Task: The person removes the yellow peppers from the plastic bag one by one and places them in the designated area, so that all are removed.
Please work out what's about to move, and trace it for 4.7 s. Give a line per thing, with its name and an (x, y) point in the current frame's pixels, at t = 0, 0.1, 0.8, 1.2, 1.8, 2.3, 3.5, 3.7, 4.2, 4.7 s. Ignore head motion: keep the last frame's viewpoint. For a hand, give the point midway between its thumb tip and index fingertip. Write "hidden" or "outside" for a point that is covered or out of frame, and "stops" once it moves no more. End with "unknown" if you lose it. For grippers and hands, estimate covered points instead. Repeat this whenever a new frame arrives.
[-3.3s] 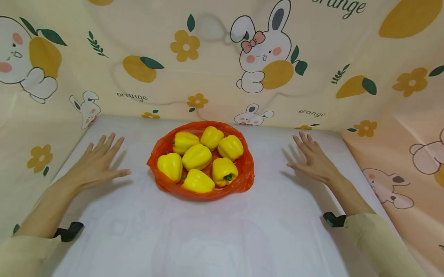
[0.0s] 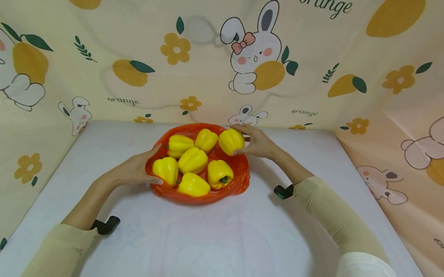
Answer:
yellow bell pepper: (232, 142) (234, 139) (248, 133) (253, 130) (260, 131) stops
right hand: (234, 139) (237, 137) (252, 130) (258, 127) (265, 128) (267, 129) (264, 128) (261, 130) (249, 139) (237, 152)

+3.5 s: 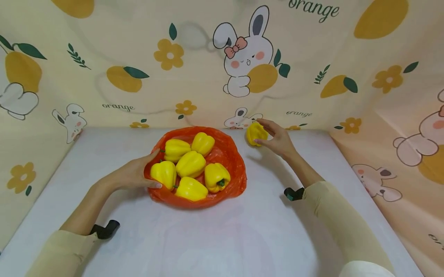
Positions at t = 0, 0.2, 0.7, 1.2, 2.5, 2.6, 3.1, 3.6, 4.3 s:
yellow bell pepper: (217, 177) (217, 177) (217, 177) (217, 177) (215, 179) (215, 179) (217, 177) (225, 161) (241, 148)
right hand: (260, 130) (256, 132) (245, 141) (233, 154) (217, 176) (217, 176) (218, 174) (226, 158) (244, 145)

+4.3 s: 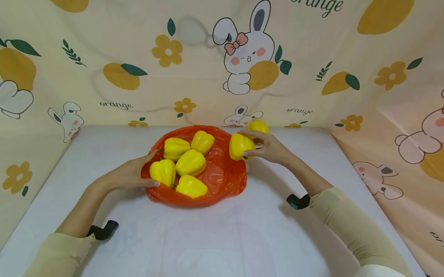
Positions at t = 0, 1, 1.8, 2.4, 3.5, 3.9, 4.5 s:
yellow bell pepper: (241, 146) (271, 127) (280, 129) (277, 133) stops
right hand: (245, 143) (275, 123) (286, 123) (284, 128) (274, 121) (257, 127) (229, 136)

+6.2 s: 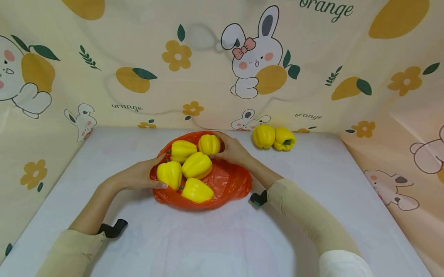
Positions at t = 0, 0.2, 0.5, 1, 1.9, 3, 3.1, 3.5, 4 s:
yellow bell pepper: (210, 145) (211, 145) (216, 143) (228, 136) (260, 126) (294, 121) (296, 123) (301, 124) (305, 132)
right hand: (215, 144) (216, 143) (221, 140) (234, 134) (267, 125) (303, 119) (305, 120) (311, 122) (314, 129)

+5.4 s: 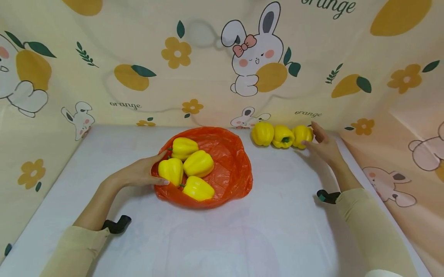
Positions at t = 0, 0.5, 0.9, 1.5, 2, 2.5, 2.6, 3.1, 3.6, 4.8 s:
yellow bell pepper: (198, 164) (198, 164) (198, 164) (198, 164) (198, 164) (198, 164) (198, 164) (198, 164) (196, 163) (208, 155)
right hand: (311, 131) (300, 128) (285, 128) (262, 133) (242, 140) (226, 148) (223, 150) (211, 159) (202, 160) (210, 153)

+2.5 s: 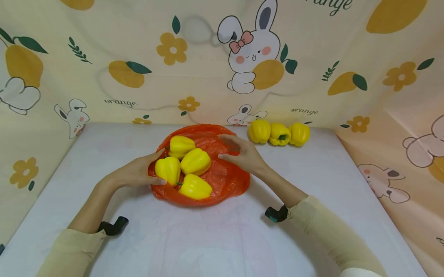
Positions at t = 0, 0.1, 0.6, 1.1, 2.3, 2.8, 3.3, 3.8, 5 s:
yellow bell pepper: (196, 162) (196, 162) (196, 162) (193, 161) (205, 153) (217, 151) (234, 145) (251, 147) (262, 151)
right hand: (223, 146) (220, 148) (207, 156) (198, 157) (207, 151) (220, 149) (237, 144) (255, 145) (269, 150)

